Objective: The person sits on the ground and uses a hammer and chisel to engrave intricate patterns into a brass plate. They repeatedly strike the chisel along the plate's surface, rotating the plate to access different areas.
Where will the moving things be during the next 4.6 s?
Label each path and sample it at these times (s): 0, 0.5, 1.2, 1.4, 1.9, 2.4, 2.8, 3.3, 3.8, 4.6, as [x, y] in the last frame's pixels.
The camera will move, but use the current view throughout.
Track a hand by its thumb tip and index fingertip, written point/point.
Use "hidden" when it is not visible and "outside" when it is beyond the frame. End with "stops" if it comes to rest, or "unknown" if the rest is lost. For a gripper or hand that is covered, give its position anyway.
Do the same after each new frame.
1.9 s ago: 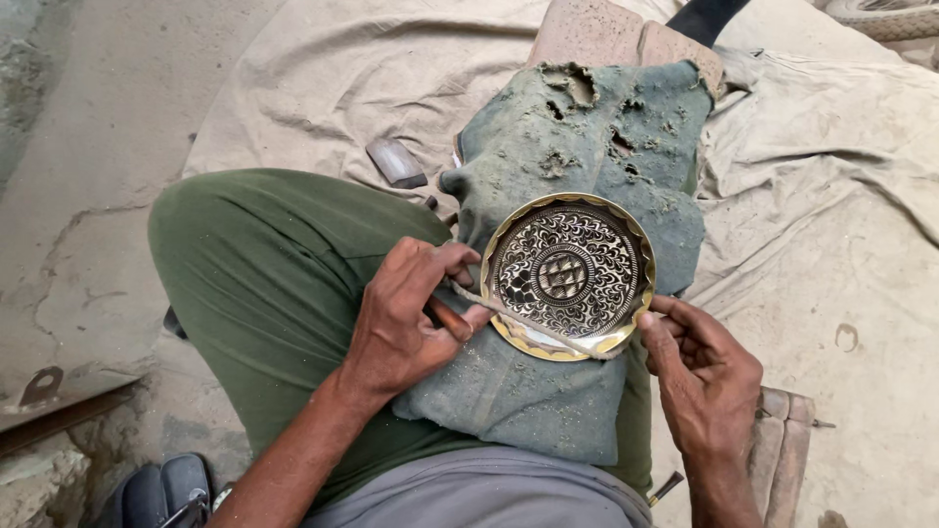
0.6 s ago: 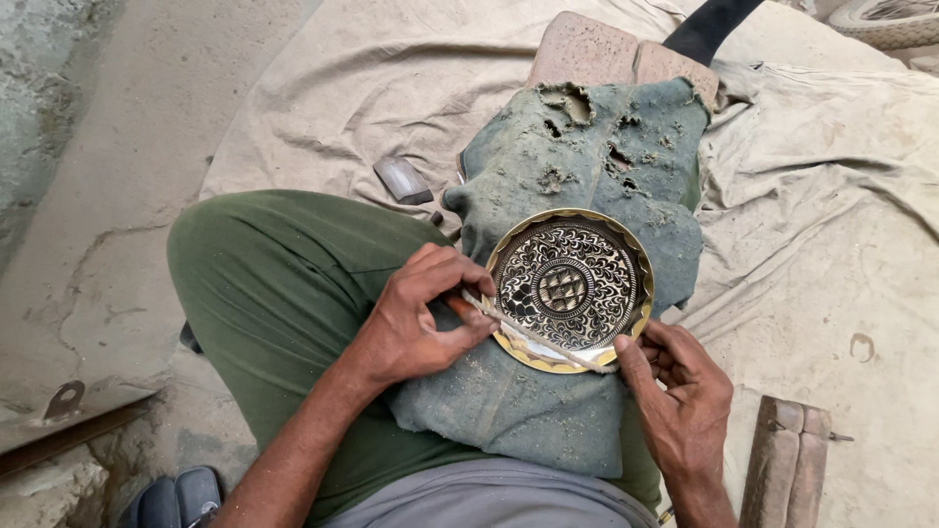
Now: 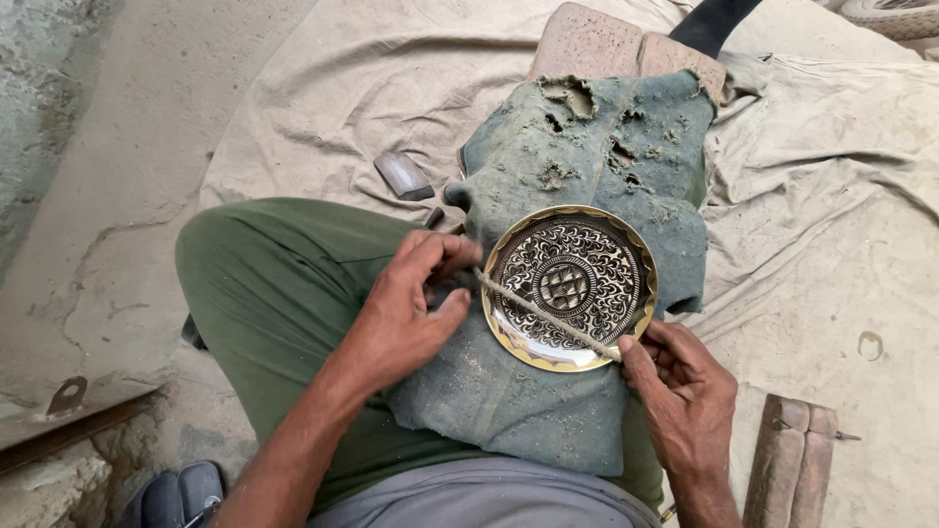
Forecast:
small chisel: [440, 286] [556, 249] [581, 246] [570, 240] [584, 240] [593, 240] [591, 241] [604, 238] [599, 236] [610, 241]
wooden mallet stick: hidden hidden [736, 447] [847, 402] [827, 247] [818, 245] [864, 166] [884, 169] [826, 244] [866, 205]
left hand: [472, 295]/[481, 254] [573, 286]/[567, 229] [584, 280]/[579, 215] [583, 274]/[577, 213] [587, 275]/[577, 202] [591, 280]/[583, 208] [591, 278]/[585, 210] [594, 278]/[595, 216] [593, 277]/[593, 209] [600, 275]/[603, 214]
right hand: [628, 345]/[634, 319] [678, 395]/[683, 374] [709, 439]/[742, 432] [776, 423]/[815, 384] [864, 394]/[875, 353] [895, 381]/[895, 348] [903, 378]/[898, 351] [915, 371]/[906, 349] outside/[915, 346] [912, 357]/[896, 335]

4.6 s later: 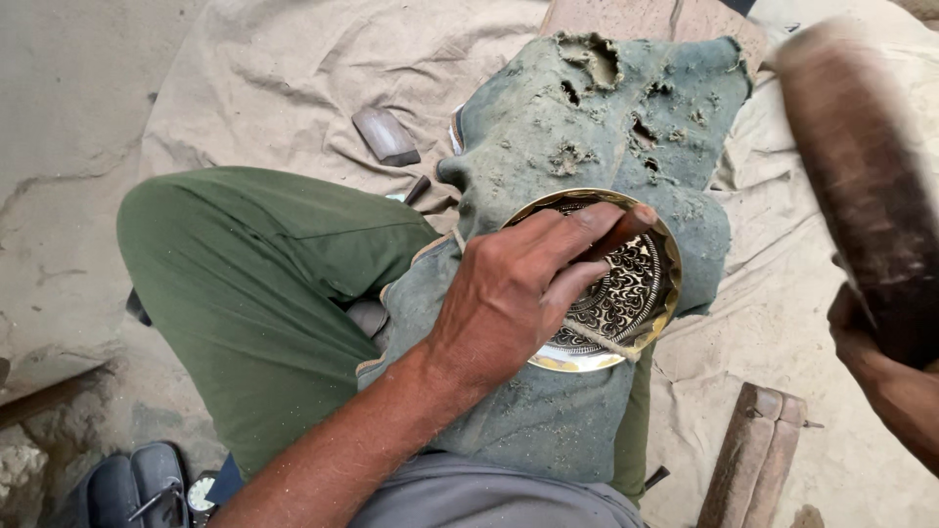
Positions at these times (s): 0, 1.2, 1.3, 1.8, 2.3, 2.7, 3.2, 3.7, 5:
small chisel: [621, 235] [638, 240] [649, 237] [662, 262] [677, 286] [674, 301] [672, 282] [643, 274] [653, 243]
wooden mallet stick: [866, 198] [828, 252] [867, 248] [862, 440] [818, 378] [806, 401] [802, 403] [837, 439] [811, 488]
left hand: [605, 271]/[617, 204] [612, 275]/[631, 217] [613, 274]/[641, 220] [643, 291]/[691, 254] [644, 279]/[707, 275] [632, 278]/[707, 284] [649, 278]/[696, 269] [622, 298]/[670, 270] [629, 286]/[677, 237]
right hand: [885, 353]/[873, 330] [849, 345]/[864, 322] [831, 348]/[853, 324] [757, 441]/[798, 394] [735, 439]/[776, 426] [762, 434]/[803, 431] [738, 443]/[767, 428] [738, 453]/[782, 429] [715, 448]/[746, 447]

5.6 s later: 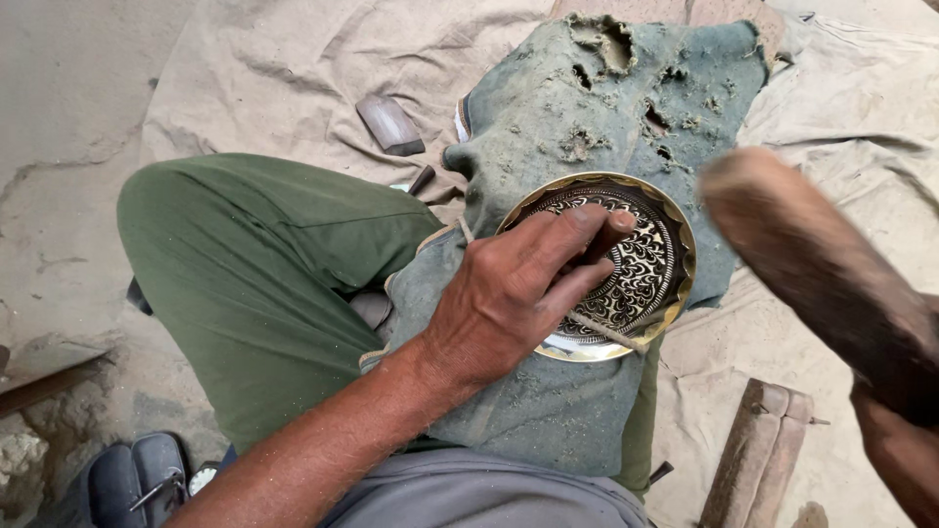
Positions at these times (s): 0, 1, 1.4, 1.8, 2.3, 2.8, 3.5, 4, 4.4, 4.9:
small chisel: [606, 239] [607, 242] [599, 199] [592, 208] [592, 217] [587, 216] [604, 217] [567, 199] [595, 201] [611, 212]
wooden mallet stick: [836, 286] [788, 261] [835, 227] [835, 242] [825, 217] [882, 150] [802, 237] [806, 231] [844, 224] [808, 218]
left hand: [607, 273]/[614, 210] [609, 272]/[604, 225] [609, 245]/[613, 166] [606, 250]/[606, 187] [602, 249]/[601, 186] [599, 250]/[591, 189] [607, 247]/[601, 190] [580, 241]/[578, 167] [600, 243]/[598, 173] [605, 245]/[608, 182]
right hand: [846, 368]/[862, 332] [868, 353]/[878, 312] [827, 341]/[868, 284] [839, 344]/[875, 286] [878, 356]/[891, 313] [861, 344]/[880, 302] [885, 303]/[894, 271] [805, 342]/[837, 290] [840, 345]/[871, 302] [881, 326]/[888, 318]

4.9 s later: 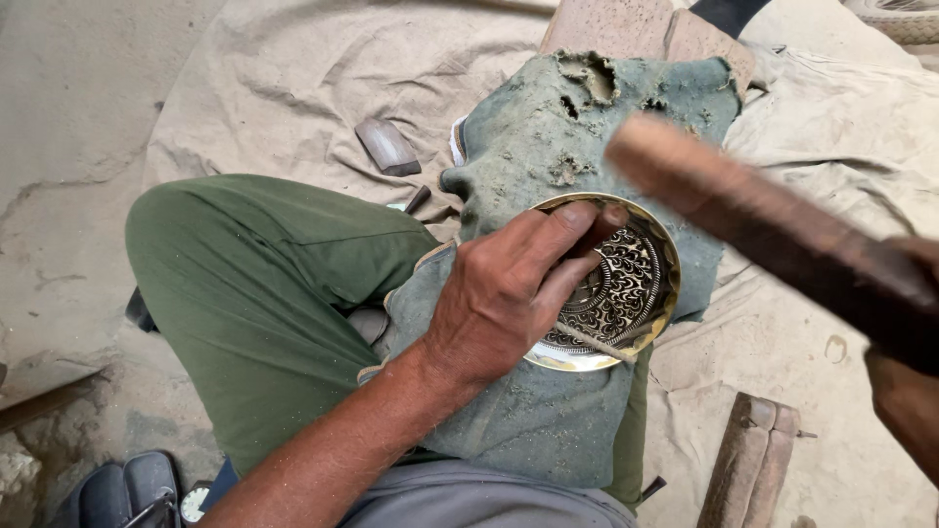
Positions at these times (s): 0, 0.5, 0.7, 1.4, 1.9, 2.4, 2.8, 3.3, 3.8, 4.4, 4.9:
small chisel: [599, 232] [513, 273] [501, 276] [514, 299] [515, 309] [496, 335] [565, 269] [628, 277] [590, 263] [612, 271] [617, 276]
wooden mallet stick: [785, 238] [660, 415] [624, 463] [624, 463] [624, 463] [624, 463] [699, 428] [764, 398] [835, 317] [764, 302] [856, 279]
left hand: [594, 263]/[595, 204] [517, 301]/[531, 245] [492, 307]/[516, 256] [499, 308]/[497, 296] [453, 319]/[481, 304] [442, 341]/[466, 317] [566, 322]/[573, 275] [604, 310]/[629, 256] [593, 303]/[608, 241] [591, 309]/[611, 248] [593, 315]/[618, 250]
right hand: [859, 340]/[866, 332] [632, 428]/[653, 401] [649, 428]/[671, 402] [631, 289]/[655, 252] [657, 270]/[667, 242] [692, 301]/[693, 271] [566, 426]/[617, 357] [685, 464]/[722, 413] [762, 405]/[796, 383] [792, 374]/[811, 325] [801, 378]/[810, 324]

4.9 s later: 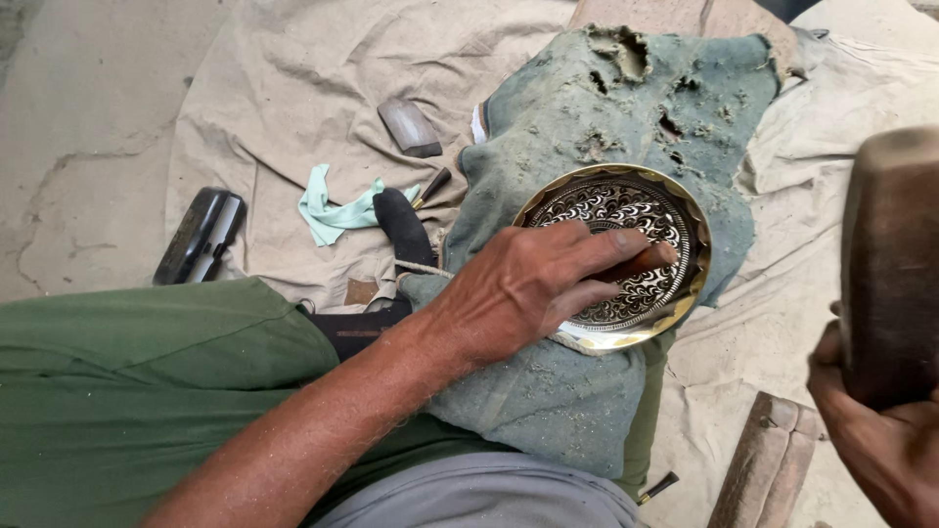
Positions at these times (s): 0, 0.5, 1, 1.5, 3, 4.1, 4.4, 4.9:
small chisel: [638, 263] [638, 269] [647, 273] [652, 276] [652, 290] [640, 240] [589, 231] [596, 230]
wooden mallet stick: [895, 271] [768, 312] [851, 317] [820, 339] [754, 349] [823, 415] [866, 368] [806, 260]
left hand: [612, 302]/[641, 235] [616, 303]/[656, 242] [615, 305]/[665, 256] [625, 300]/[675, 262] [626, 286]/[688, 279] [625, 276]/[656, 228] [600, 264]/[596, 208] [606, 261]/[595, 201]
right hand: [827, 376]/[840, 321] [815, 343]/[830, 319] [797, 374]/[801, 346] [768, 380]/[792, 362] [755, 386]/[778, 376] [741, 382]/[780, 373] [784, 388]/[835, 336] [880, 309]/[886, 221]

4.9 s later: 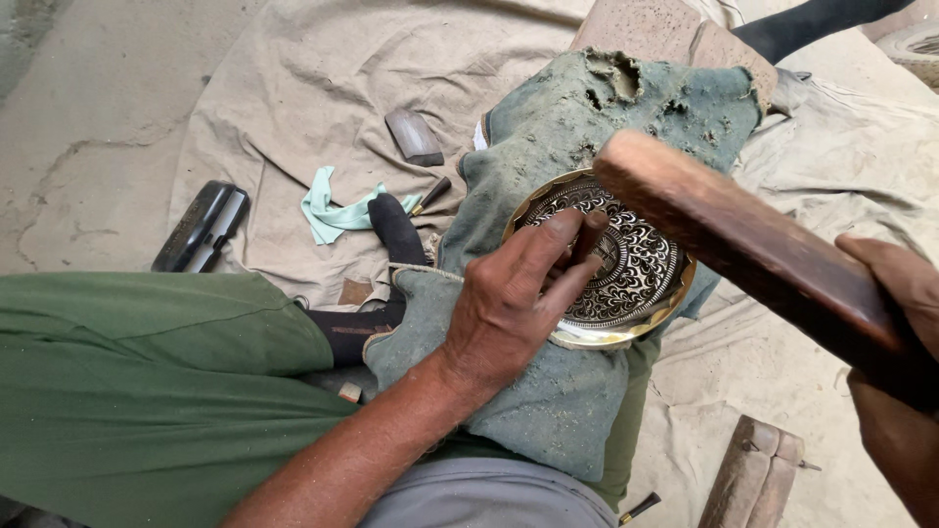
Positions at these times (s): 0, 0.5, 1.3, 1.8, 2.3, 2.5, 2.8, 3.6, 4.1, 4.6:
engraved brass plate: [602, 260] [602, 260] [602, 260] [602, 260] [602, 260] [593, 267] [603, 268] [596, 256] [597, 256] [564, 283]
small chisel: [587, 239] [587, 236] [595, 242] [597, 247] [589, 241] [565, 226] [539, 314] [457, 271] [463, 333] [500, 362]
wooden mallet stick: [778, 267] [789, 247] [764, 276] [806, 240] [698, 226] [717, 181] [730, 177] [725, 171] [737, 172] [674, 201]
thin rope: [569, 345] [569, 345] [569, 345] [569, 345] [569, 345] [569, 345] [569, 345] [531, 334] [512, 328] [552, 352]
left hand: [596, 269]/[587, 210] [591, 267]/[589, 209] [595, 273]/[594, 220] [589, 277]/[596, 223] [584, 275]/[588, 212] [570, 263]/[575, 207] [525, 323]/[545, 289] [495, 261]/[474, 264] [502, 340]/[472, 329] [526, 366]/[528, 328]
right hand: [853, 329]/[857, 243] [865, 351]/[833, 254] [825, 330]/[832, 251] [814, 333]/[832, 276] [658, 318]/[709, 284] [649, 283]/[695, 265] [659, 275]/[705, 251] [655, 258]/[686, 221] [655, 256]/[688, 220] [628, 281]/[655, 244]

